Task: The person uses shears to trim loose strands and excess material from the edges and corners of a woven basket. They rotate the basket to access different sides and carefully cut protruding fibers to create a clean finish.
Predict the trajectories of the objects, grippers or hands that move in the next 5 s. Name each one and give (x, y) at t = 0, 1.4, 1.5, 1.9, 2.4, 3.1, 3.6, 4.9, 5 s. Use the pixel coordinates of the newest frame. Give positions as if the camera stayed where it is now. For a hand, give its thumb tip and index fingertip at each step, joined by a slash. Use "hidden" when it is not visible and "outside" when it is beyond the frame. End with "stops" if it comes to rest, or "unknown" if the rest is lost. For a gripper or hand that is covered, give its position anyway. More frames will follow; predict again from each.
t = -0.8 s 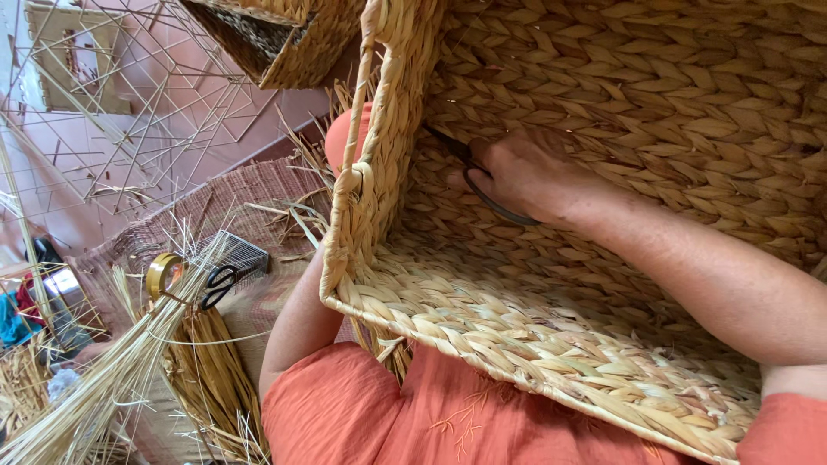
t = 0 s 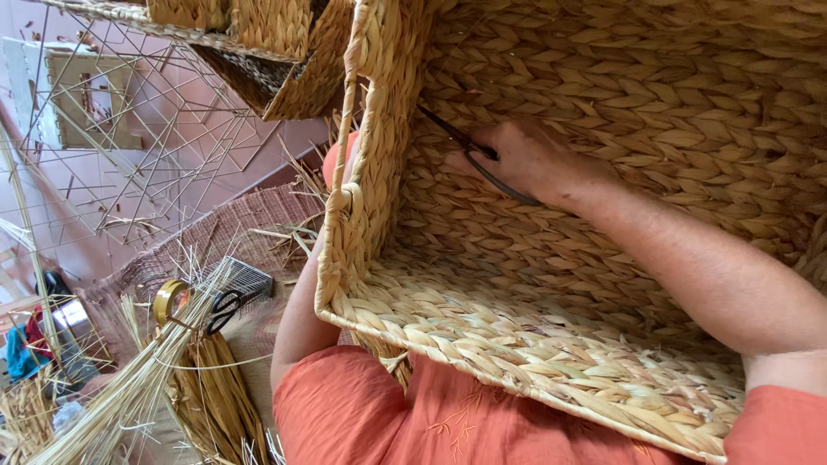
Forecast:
large rectangular woven basket: (594, 187) (615, 173) (618, 168) (637, 156) (665, 164) (703, 248) (665, 173) (671, 169) (685, 160)
black metal shears: (472, 149) (496, 104) (500, 100) (544, 52) (572, 52) (598, 86) (582, 76) (594, 43) (596, 60)
left hand: (364, 177)/(373, 146) (365, 174)/(372, 145) (359, 165)/(367, 129) (396, 143)/(403, 129) (426, 145)/(431, 129) (559, 66)/(589, 43) (502, 15)/(500, 14) (500, 80)/(502, 54) (504, 104)/(505, 83)
right hand: (449, 163)/(475, 169) (475, 96)/(505, 142) (473, 93)/(504, 139) (535, 105)/(556, 48) (546, 65)/(562, 66) (572, 102)/(572, 80) (557, 97)/(577, 67) (575, 53)/(583, 70) (569, 77)/(582, 87)

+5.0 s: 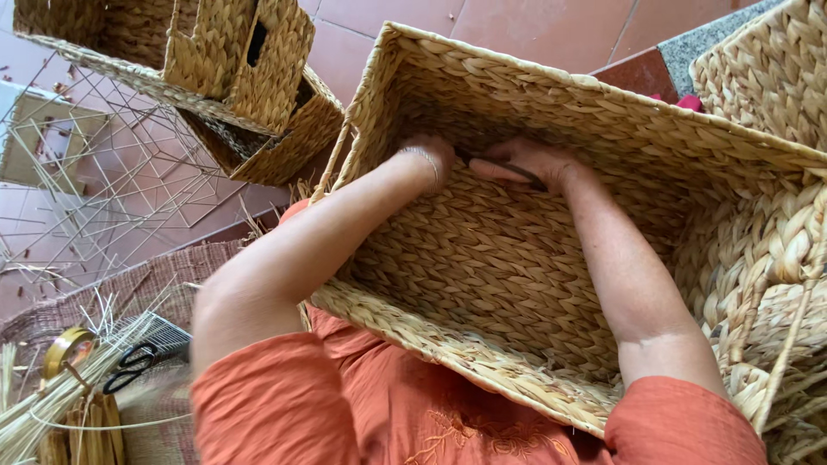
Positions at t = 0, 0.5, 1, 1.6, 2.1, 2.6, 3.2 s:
large rectangular woven basket: (549, 239) (559, 231) (546, 233) (537, 233) (535, 234) (516, 235) (572, 238)
black metal shears: (488, 160) (514, 151) (495, 165) (484, 161) (482, 160) (485, 151) hidden
left hand: (431, 182)/(434, 169) (429, 185)/(430, 172) (418, 173)/(423, 161) (417, 171)/(422, 158) (425, 178)/(430, 160) (381, 103)/(371, 44) (350, 229)/(364, 179)
right hand: (470, 165)/(482, 178) (498, 149)/(519, 180) (483, 151)/(504, 184) (478, 139)/(485, 170) (474, 133)/(479, 166) (472, 155)/(479, 162) unknown

